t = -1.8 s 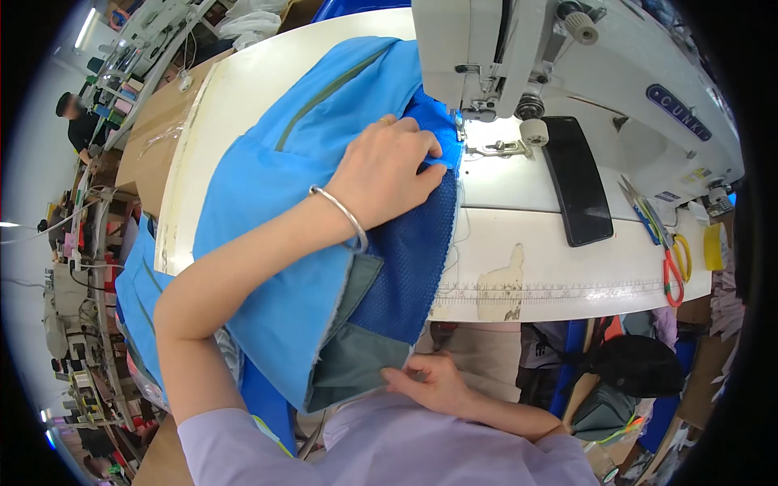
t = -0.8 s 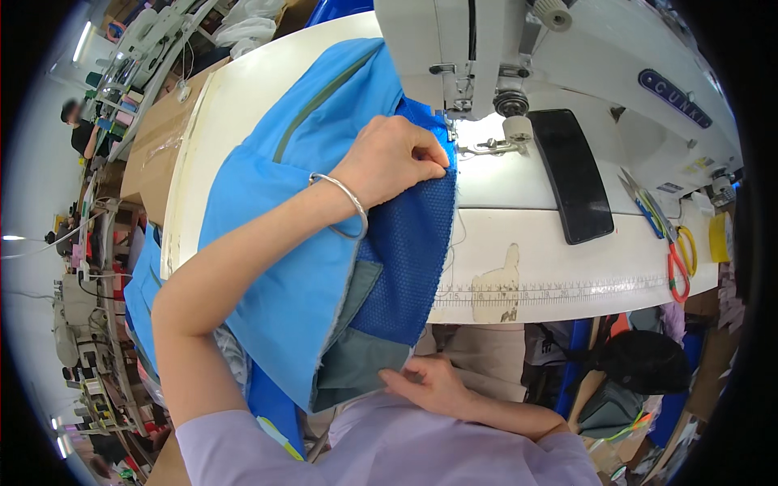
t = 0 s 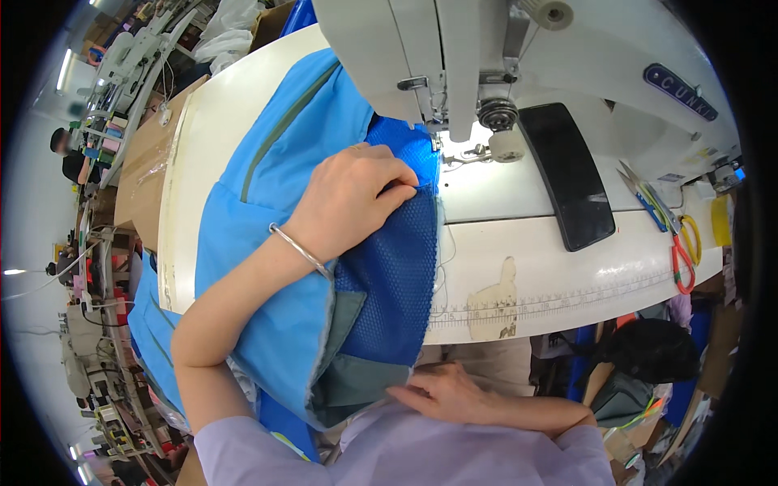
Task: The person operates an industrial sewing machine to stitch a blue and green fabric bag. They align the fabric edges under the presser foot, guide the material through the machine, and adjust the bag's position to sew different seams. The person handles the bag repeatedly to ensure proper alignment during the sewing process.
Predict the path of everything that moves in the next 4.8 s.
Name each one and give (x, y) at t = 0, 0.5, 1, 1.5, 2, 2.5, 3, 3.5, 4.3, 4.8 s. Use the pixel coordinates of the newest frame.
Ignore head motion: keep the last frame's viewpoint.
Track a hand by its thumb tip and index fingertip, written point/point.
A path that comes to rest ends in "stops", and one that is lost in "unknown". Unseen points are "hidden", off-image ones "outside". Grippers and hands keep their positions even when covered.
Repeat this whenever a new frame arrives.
blue and green fabric bag: (314, 255) (319, 257) (317, 263) (320, 264) (321, 237) (337, 250) (337, 248) (339, 249) (329, 252) (324, 234)
left hand: (404, 191)/(408, 180) (418, 190)/(428, 187) (418, 191)/(431, 182) (407, 193)/(433, 180) (405, 188)/(428, 171) (395, 188)/(413, 174) (395, 191)/(418, 175) (396, 186)/(427, 173) (387, 203)/(420, 183) (399, 188)/(430, 168)
right hand: (391, 395)/(411, 396) (379, 402)/(405, 406) (387, 407)/(415, 410) (406, 404)/(425, 406) (486, 243)/(479, 220) (451, 250)/(430, 202) (459, 235)/(442, 193) (458, 245)/(444, 211) (464, 249)/(448, 216) (470, 229)/(454, 198)

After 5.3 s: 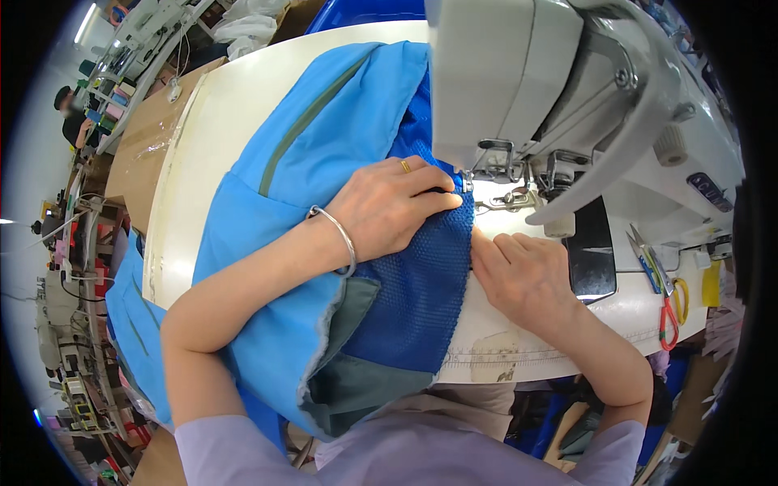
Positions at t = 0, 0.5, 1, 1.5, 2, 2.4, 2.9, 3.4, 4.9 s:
blue and green fabric bag: (331, 249) (333, 249) (328, 247) (326, 248) (318, 253) (325, 251) (326, 264) (319, 269) (337, 274)
left hand: (425, 210)/(449, 202) (424, 208)/(454, 200) (422, 199)/(448, 196) (423, 188)/(456, 194) (425, 208)/(455, 213) (425, 204)/(456, 206) (392, 269)/(434, 252) (381, 352)/(401, 347) (388, 337)/(415, 329)
right hand: (476, 258)/(474, 232) (477, 255)/(476, 231) (527, 204)/(534, 193) (550, 177)/(555, 164) (550, 177)/(554, 161) (532, 200)/(539, 192) (495, 330)/(502, 325) (361, 392)/(364, 392) (430, 366)/(433, 346)

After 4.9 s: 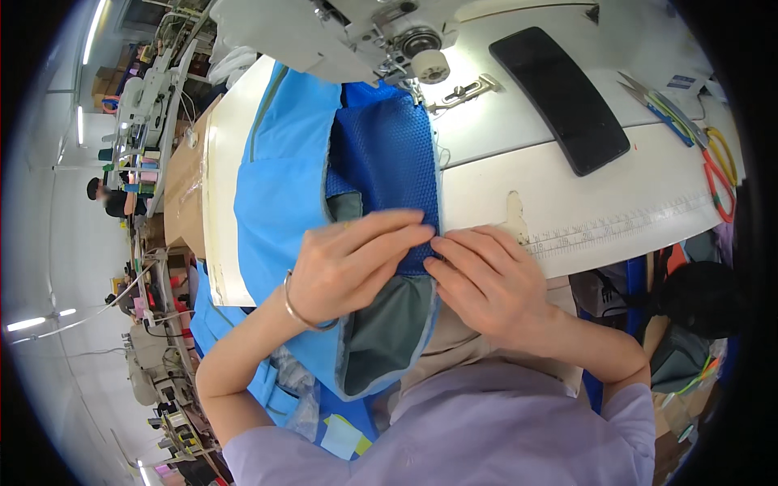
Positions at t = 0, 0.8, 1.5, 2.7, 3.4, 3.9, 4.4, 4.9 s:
blue and green fabric bag: (328, 213) (323, 211) (321, 211) (316, 203) (323, 204) (324, 202) (321, 176) (320, 176)
left hand: (397, 261)/(416, 245) (409, 245)/(428, 228) (410, 244)/(426, 228) (397, 210)/(410, 193) (405, 216)/(424, 182) (422, 216)/(440, 178) (413, 159)/(435, 128) (406, 171)/(430, 138)
right hand: (449, 283)/(441, 259) (446, 292)/(438, 274) (445, 288)/(444, 272) (455, 227)/(438, 199) (467, 248)/(453, 225) (480, 248)/(461, 228) (469, 192)/(452, 173) (466, 206)/(446, 188)

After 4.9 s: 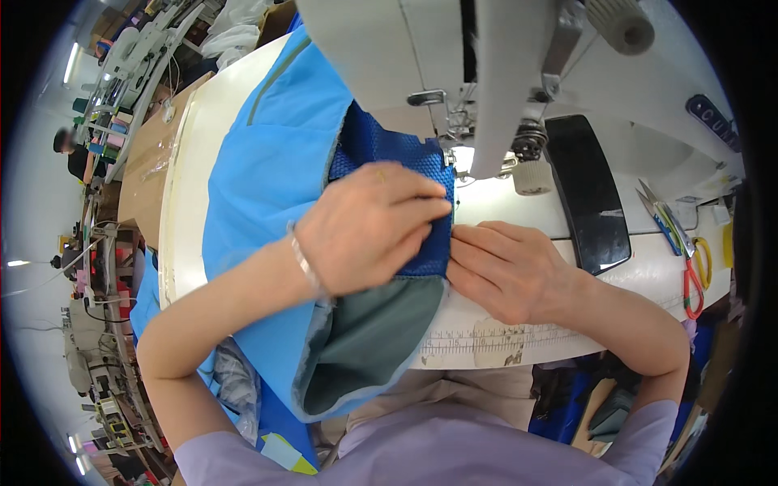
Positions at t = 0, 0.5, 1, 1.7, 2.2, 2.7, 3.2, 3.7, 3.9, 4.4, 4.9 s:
blue and green fabric bag: (314, 213) (315, 222) (337, 252) (316, 228) (311, 215) (309, 177) (308, 195) (313, 232) (308, 212) stops
left hand: (411, 229)/(448, 201) (404, 271)/(422, 246) (340, 214)/(340, 219) (399, 277)/(428, 256) (408, 271)/(439, 253) (408, 203)/(435, 191) (286, 329)/(296, 296) (410, 281)/(435, 249) (375, 229)/(414, 196) (391, 248)/(443, 210) (399, 244)/(448, 207)
right hand: (465, 279)/(453, 259) (462, 278)/(471, 267) (449, 289)/(468, 283) (465, 294)/(483, 292) (464, 286)/(474, 276) (465, 237)/(466, 214) (472, 246)/(463, 225) (463, 310)/(458, 296) (458, 310)/(453, 292) stops

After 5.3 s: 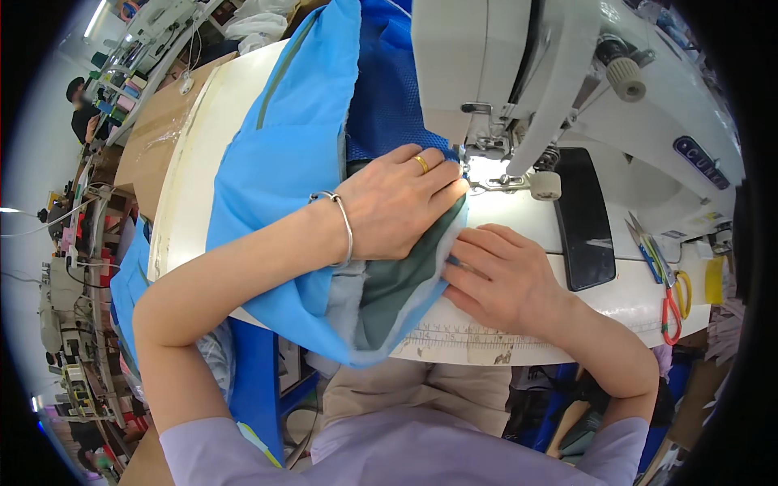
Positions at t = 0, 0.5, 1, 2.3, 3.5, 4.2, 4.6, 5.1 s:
blue and green fabric bag: (328, 182) (329, 179) (330, 174) (329, 162) (149, 228) (330, 256) (345, 240) (341, 254)
left hand: (423, 215)/(460, 186) (423, 213)/(460, 187) (416, 205)/(460, 180) (426, 193)/(467, 190) (19, 278)/(25, 227) (402, 168)/(404, 157) (420, 132)/(416, 120) (408, 259)/(449, 235)
right hand: (457, 290)/(447, 270) (470, 242)/(467, 215) (472, 240)/(469, 210) (477, 226)/(473, 203) (352, 391)/(359, 318) (362, 400)/(377, 399) (355, 409)/(380, 407) (367, 441)/(386, 435)

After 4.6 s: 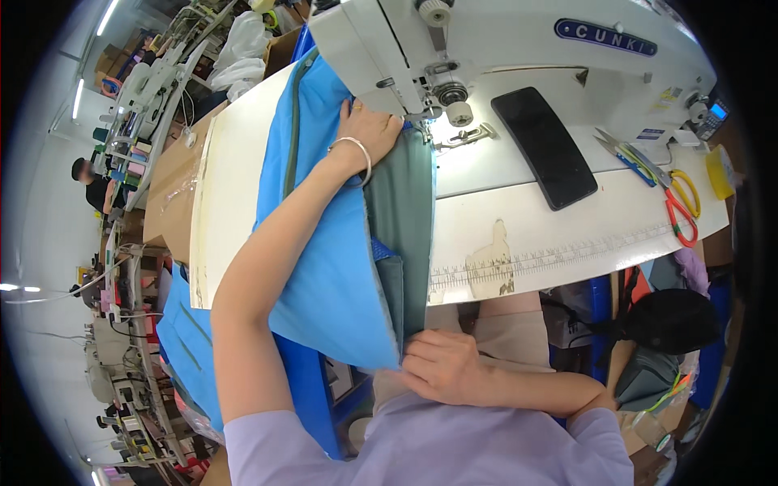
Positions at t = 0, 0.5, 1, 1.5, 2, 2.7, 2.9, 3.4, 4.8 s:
blue and green fabric bag: (350, 225) (344, 231) (346, 224) (345, 204) (344, 196) (329, 258) (333, 263) (330, 230) (341, 239)
left hand: (394, 124)/(390, 116) (404, 225)/(430, 195) (412, 215)/(438, 192) (375, 159)/(391, 142) (279, 180)/(280, 192) (147, 320)/(156, 308) (289, 305)/(294, 280) (412, 170)/(377, 129) (401, 264)/(425, 248)
right hand: (388, 374)/(411, 367) (403, 401)/(419, 391) (420, 387)/(435, 379) (432, 339)/(448, 323) (417, 201)/(436, 182) (380, 419)/(376, 413) (390, 417)/(386, 409) (425, 317)/(416, 309) (400, 370)/(408, 370)

